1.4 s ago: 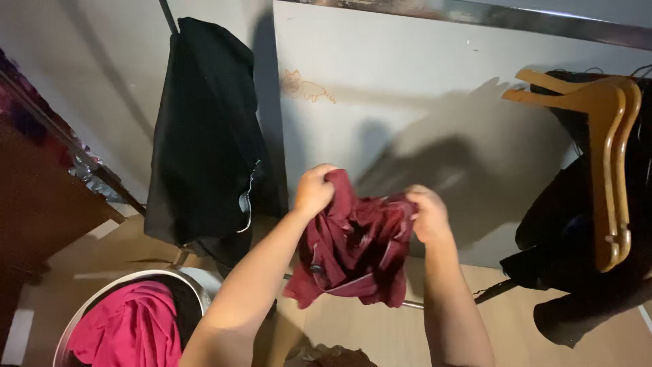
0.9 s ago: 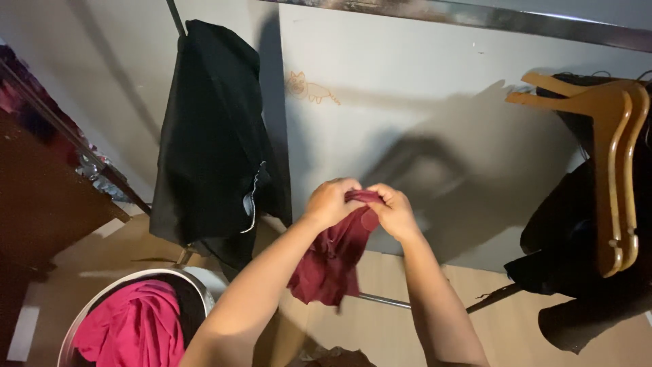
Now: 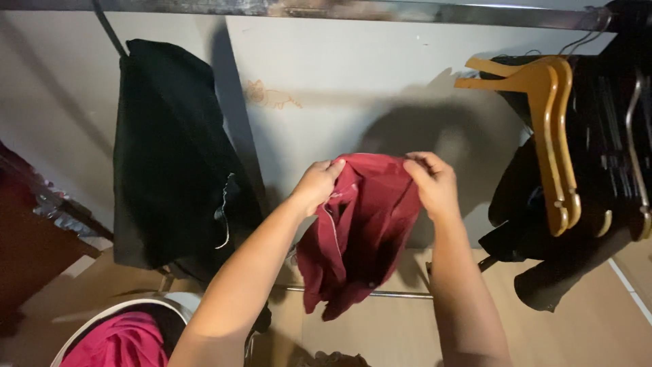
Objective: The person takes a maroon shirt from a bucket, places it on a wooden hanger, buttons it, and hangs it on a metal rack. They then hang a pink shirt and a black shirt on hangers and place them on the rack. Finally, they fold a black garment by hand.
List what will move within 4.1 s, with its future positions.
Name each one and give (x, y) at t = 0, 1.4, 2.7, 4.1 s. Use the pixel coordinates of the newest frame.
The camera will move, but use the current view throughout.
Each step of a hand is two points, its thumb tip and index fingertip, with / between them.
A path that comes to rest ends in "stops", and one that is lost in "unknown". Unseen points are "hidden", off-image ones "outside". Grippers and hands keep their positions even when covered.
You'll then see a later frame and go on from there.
maroon button-up shirt: (357, 229) (331, 235) (279, 208) (293, 243)
wooden hanger: (540, 94) (514, 78) (405, 154) (347, 151)
left hand: (347, 162)/(353, 173) (342, 152)/(344, 170) (264, 124)/(267, 131) (320, 163)/(318, 151)
right hand: (405, 162)/(407, 159) (503, 125)/(521, 104) (424, 186)/(429, 165) (333, 191)/(333, 190)

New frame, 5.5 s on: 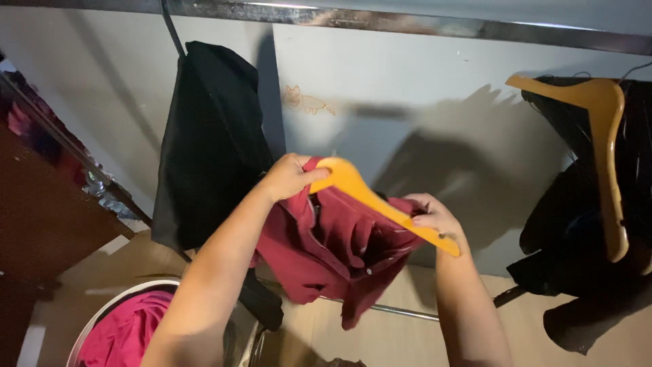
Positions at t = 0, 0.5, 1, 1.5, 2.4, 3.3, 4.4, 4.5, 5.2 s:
maroon button-up shirt: (331, 245) (333, 242) (322, 231) (316, 228) (333, 221) (352, 243) (370, 175) (369, 179) (363, 156)
wooden hanger: (348, 181) (343, 192) (330, 182) (323, 179) (334, 180) (365, 175) (376, 84) stops
left hand: (330, 176)/(322, 178) (333, 194)/(341, 155) (324, 183)/(326, 162) (313, 181)/(313, 166) (335, 185)/(327, 153) (323, 199)/(323, 180) (349, 98)/(339, 84) (346, 104)/(339, 93) (342, 140)/(336, 139)
right hand: (408, 227)/(392, 211) (399, 221)/(391, 211) (409, 202)/(408, 195) (406, 188)/(413, 181) (346, 178)/(353, 182) (388, 139)/(381, 143) (407, 129)/(415, 103) (405, 133)/(412, 107) (379, 156)/(390, 154)

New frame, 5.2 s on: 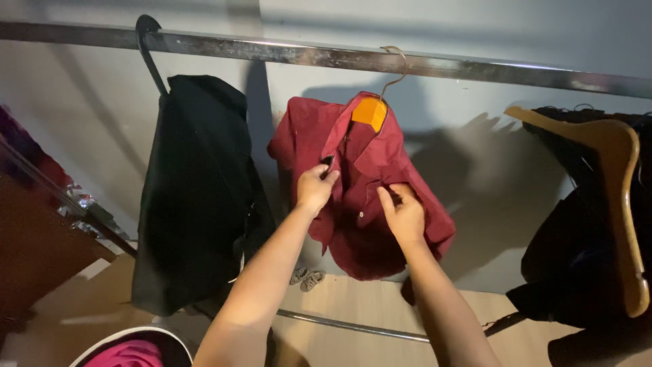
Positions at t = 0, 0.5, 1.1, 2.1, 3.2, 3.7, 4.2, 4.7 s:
maroon button-up shirt: (362, 189) (368, 196) (372, 201) (373, 203) (377, 206) (375, 203) (382, 213) (370, 201)
left hand: (339, 171)/(332, 169) (340, 198)/(337, 197) (349, 210)/(349, 211) (333, 211)/(334, 210) (339, 202)/(339, 203) (339, 207)/(336, 203) (347, 210)/(339, 208) (340, 197)/(338, 206)
right hand: (379, 191)/(391, 188) (379, 196)/(394, 196) (354, 216)/(359, 215) (351, 220)/(354, 215) (352, 202)/(357, 204) (344, 221)/(340, 221) (393, 188)/(400, 166) (361, 215)/(360, 203)

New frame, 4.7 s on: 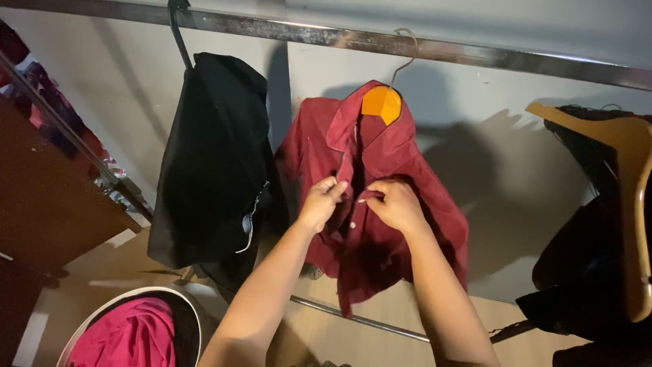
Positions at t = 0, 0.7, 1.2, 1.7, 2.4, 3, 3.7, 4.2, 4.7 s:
maroon button-up shirt: (375, 189) (369, 184) (367, 185) (376, 187) (372, 184) (375, 186) (385, 196) (390, 203) (383, 201)
left hand: (347, 183)/(344, 191) (321, 168)/(325, 176) (349, 194)/(348, 197) (351, 190)/(353, 191) (355, 197)/(347, 175) (362, 204)/(361, 189) (345, 227)/(339, 220) (349, 237)/(339, 234) (345, 232)/(338, 230)
right hand: (365, 201)/(365, 190) (359, 192)/(359, 191) (357, 197)/(355, 191) (357, 197)/(358, 193) (363, 193)/(364, 183) (368, 195)/(370, 190) (355, 226)/(354, 222) (353, 235)/(355, 228) (346, 234)/(349, 233)

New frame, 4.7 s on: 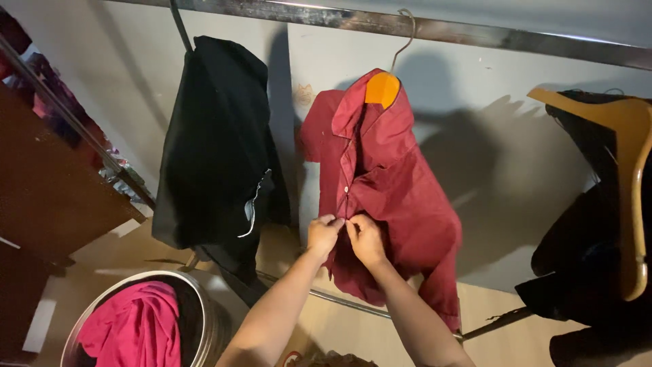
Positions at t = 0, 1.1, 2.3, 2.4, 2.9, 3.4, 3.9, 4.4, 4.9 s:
maroon button-up shirt: (382, 189) (382, 191) (381, 198) (381, 198) (377, 176) (374, 194) (362, 182) (332, 181) (257, 163)
wooden hanger: (382, 89) (382, 89) (382, 89) (382, 89) (381, 82) (382, 86) (381, 82) (343, 76) (235, 60)
black drawstring pants on a black hanger: (216, 148) (216, 148) (216, 148) (216, 148) (216, 148) (216, 148) (216, 148) (208, 152) (183, 139)
left hand: (345, 220)/(338, 217) (345, 219)/(345, 215) (329, 193)/(319, 177) (317, 176)/(308, 161) (379, 145)/(365, 114) (366, 89)/(347, 70) (368, 111)/(362, 89) (193, 154)/(196, 123) (141, 144)/(142, 113)
right hand: (345, 221)/(349, 220) (351, 217)/(351, 216) (396, 202)/(397, 203) (419, 179)/(425, 175) (434, 143)/(435, 145) (412, 158)/(431, 145) (403, 167)/(416, 137) (352, 190)/(363, 146) (266, 165)/(269, 124)

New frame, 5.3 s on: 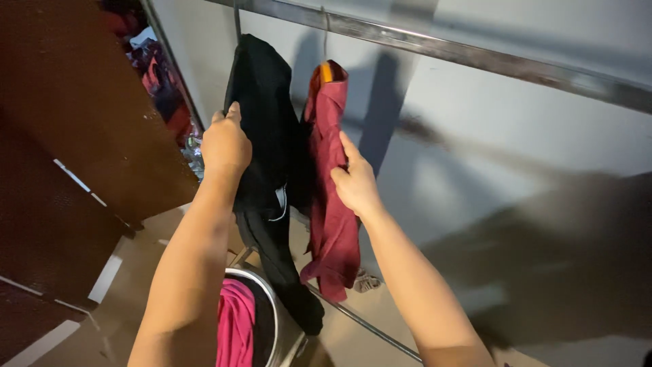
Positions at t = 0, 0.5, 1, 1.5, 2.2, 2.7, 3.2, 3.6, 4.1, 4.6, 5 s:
maroon button-up shirt: (330, 178) (265, 154) (244, 139) (247, 146) (239, 154) stops
wooden hanger: (326, 73) (251, 48) (224, 38) (223, 43) hidden hidden hidden hidden (233, 51) stops
black drawstring pants on a black hanger: (265, 138) (210, 121) (189, 111) (179, 97) (166, 127) stops
bright pink shirt: (235, 324) (235, 324) (235, 324) (235, 324) (235, 324) (208, 347) (285, 282) (322, 268) (330, 281) (346, 285) (362, 260)
left hand: (233, 131)/(234, 108) (188, 106)/(181, 86) (174, 101)/(170, 80) (176, 144)/(150, 115) (227, 277)/(213, 260) (233, 299)/(233, 299) (302, 299)/(280, 279) (320, 292)/(317, 293) (320, 236)/(316, 243) (350, 236)/(336, 229) (329, 215)/(326, 206)
right hand: (336, 168)/(341, 133) (269, 138)/(274, 107) (246, 124)/(251, 96) (257, 164)/(268, 131) (266, 232)/(282, 201) (266, 283)/(271, 262) (293, 251)/(295, 236) (336, 219)/(317, 220) (332, 241)/(328, 229) (348, 251)/(348, 236) (383, 238)/(376, 221)

